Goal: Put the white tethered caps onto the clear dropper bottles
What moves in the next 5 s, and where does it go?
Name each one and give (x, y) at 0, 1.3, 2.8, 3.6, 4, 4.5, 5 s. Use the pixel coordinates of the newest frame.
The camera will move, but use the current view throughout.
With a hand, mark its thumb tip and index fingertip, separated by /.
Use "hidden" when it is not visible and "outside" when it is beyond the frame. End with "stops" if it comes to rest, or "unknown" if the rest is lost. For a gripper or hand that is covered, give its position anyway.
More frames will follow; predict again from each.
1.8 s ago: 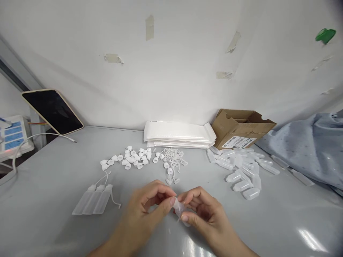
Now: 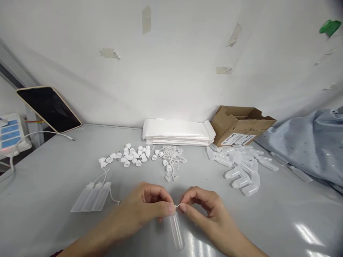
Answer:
clear dropper bottle: (176, 230) (173, 211) (171, 202) (175, 216) (177, 218) (181, 228) (177, 215)
white tethered cap: (173, 208) (172, 197) (170, 187) (176, 198) (179, 200) (183, 207) (178, 197)
left hand: (176, 205)/(173, 216) (177, 197)/(178, 196) (162, 215)/(174, 186) (162, 231)/(178, 196) (164, 234)/(181, 198) (164, 243)/(184, 205) (167, 229)/(180, 192)
right hand: (179, 205)/(181, 213) (172, 221)/(167, 209) (189, 214)/(185, 192) (191, 200)/(193, 203) (193, 199)/(195, 200) (185, 197)/(191, 206) (183, 196)/(186, 198)

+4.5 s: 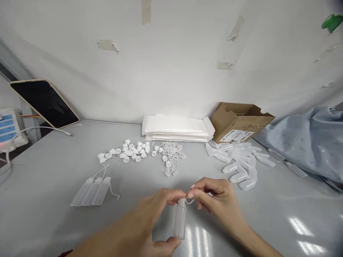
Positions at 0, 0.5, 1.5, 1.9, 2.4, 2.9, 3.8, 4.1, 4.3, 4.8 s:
clear dropper bottle: (180, 220) (177, 208) (177, 202) (175, 202) (175, 206) (162, 211) (116, 202) (115, 196) (113, 195) (109, 192)
white tethered cap: (182, 200) (178, 191) (163, 180) (169, 193) (174, 190) (166, 191) (124, 186) (121, 181) (119, 180) (116, 179)
left hand: (164, 235)/(183, 199) (167, 222)/(179, 186) (164, 180)/(165, 198) (172, 191)/(173, 195) (160, 182)/(170, 203) (159, 217)/(168, 192) (115, 209)/(122, 186) (115, 203)/(123, 178) (111, 203)/(121, 179) (107, 200)/(117, 179)
right hand: (185, 190)/(190, 199) (183, 189)/(186, 192) (173, 210)/(172, 202) (172, 210)/(171, 193) (171, 207)/(168, 191) (156, 212)/(166, 192) (106, 203)/(128, 190) (105, 194)/(124, 184) (110, 188)/(119, 185) (121, 197)/(118, 191)

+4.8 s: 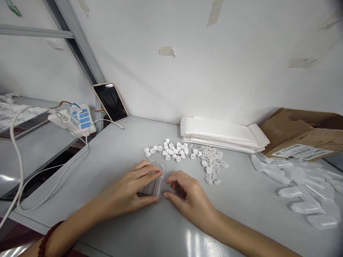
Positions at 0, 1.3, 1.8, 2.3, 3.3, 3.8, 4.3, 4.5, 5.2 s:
clear dropper bottle: (290, 192) (290, 192) (290, 192) (290, 195) (265, 208) (244, 218) (248, 221) (247, 222) (251, 223)
white tethered cap: hidden (209, 170) (209, 170) (207, 172) (237, 212) (237, 214) (235, 213) (235, 212) (238, 205)
left hand: (155, 192)/(165, 175) (169, 168)/(178, 165) (207, 182)/(213, 188) (208, 171)/(210, 172) (226, 224)/(247, 217) (229, 214)/(246, 220) (238, 215)/(245, 224) (236, 217)/(244, 224) (229, 215)/(240, 207)
right hand: (167, 193)/(165, 186) (200, 196)/(196, 199) (294, 193)/(283, 187) (297, 200)/(276, 191) (231, 224)/(228, 219) (240, 219)/(234, 211) (250, 221)/(232, 207) (250, 217)/(232, 207) (245, 200)/(245, 215)

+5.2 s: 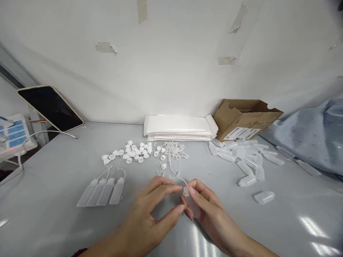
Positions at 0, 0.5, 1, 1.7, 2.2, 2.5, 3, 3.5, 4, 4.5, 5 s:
clear dropper bottle: (192, 204) (190, 208) (187, 211) (174, 219) (128, 195) (127, 192) (123, 194) stops
white tethered cap: (186, 191) (185, 195) (183, 195) (174, 200) (133, 181) (132, 178) (129, 182) stops
clear dropper bottle: (264, 197) (264, 197) (264, 197) (264, 197) (264, 197) (264, 197) (264, 197) (264, 197) (264, 197) (264, 199) (190, 202)
white tethered cap: (162, 175) (162, 175) (162, 175) (162, 175) (162, 175) (162, 175) (162, 175) (162, 175) (162, 175) (162, 175) (176, 189)
left hand: (177, 203)/(184, 193) (184, 212)/(191, 193) (180, 212)/(191, 193) (168, 227)/(178, 199) (126, 202)/(134, 188) (126, 200)/(134, 184) (120, 204)/(130, 185) (122, 204)/(130, 179) (162, 177)/(162, 183) (161, 178)/(163, 184) (171, 191)/(181, 198)
right hand: (189, 185)/(190, 199) (189, 189)/(186, 201) (187, 190)/(184, 201) (179, 199)/(179, 205) (181, 188)/(182, 186) (182, 189)/(182, 186) (181, 190)/(182, 187) (183, 186)/(183, 184) (267, 196)/(256, 182) (262, 201)/(253, 198) (190, 202)/(192, 194)

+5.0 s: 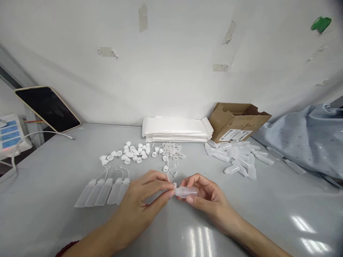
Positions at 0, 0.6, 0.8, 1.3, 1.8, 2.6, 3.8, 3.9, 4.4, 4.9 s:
clear dropper bottle: (187, 192) (185, 194) (186, 192) (185, 191) (184, 190) (185, 197) (188, 205) (188, 204) (187, 199) (186, 198)
white tethered cap: (174, 186) (175, 191) (173, 187) (172, 187) (177, 186) (177, 196) (179, 202) (178, 202) (180, 198) (180, 188)
left hand: (169, 188)/(179, 195) (171, 194)/(177, 203) (168, 192)/(174, 198) (165, 190)/(170, 194) (169, 201)/(174, 185) (177, 200)/(186, 198) (177, 206)/(188, 201) (175, 206)/(186, 202) (177, 205)/(185, 186) (187, 212)/(183, 185)
right hand: (187, 198)/(189, 191) (189, 200)/(192, 194) (189, 199)/(192, 194) (188, 197)/(190, 192) (187, 193)/(190, 190) (188, 195)/(188, 195) (191, 192)/(188, 202) (191, 195)/(188, 201) (191, 193)/(190, 198) (188, 190)/(183, 188)

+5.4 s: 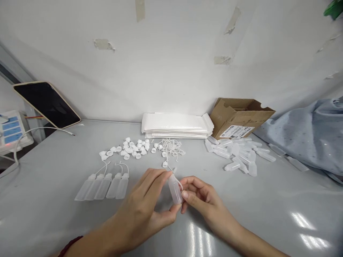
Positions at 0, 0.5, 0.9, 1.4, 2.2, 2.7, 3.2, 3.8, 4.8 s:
clear dropper bottle: (175, 190) (172, 189) (173, 189) (173, 191) (180, 198) (180, 203) (180, 198) (179, 198) (184, 196)
white tethered cap: (171, 177) (169, 175) (171, 176) (172, 178) (177, 184) (175, 190) (168, 183) (170, 189) (184, 182)
left hand: (168, 194)/(175, 175) (166, 195)/(174, 174) (167, 197)/(176, 174) (168, 200)/(176, 176) (174, 208)/(182, 183) (171, 191)/(178, 194) (168, 180)/(171, 188) (172, 187)/(173, 194) (174, 212)/(185, 180)
right hand: (182, 191)/(179, 191) (187, 181)/(181, 189) (188, 188)/(186, 183) (191, 195)/(193, 191) (180, 207)/(174, 192) (177, 212)/(169, 200) (179, 207)/(173, 200) (177, 209)/(174, 200) (182, 199)/(178, 180)

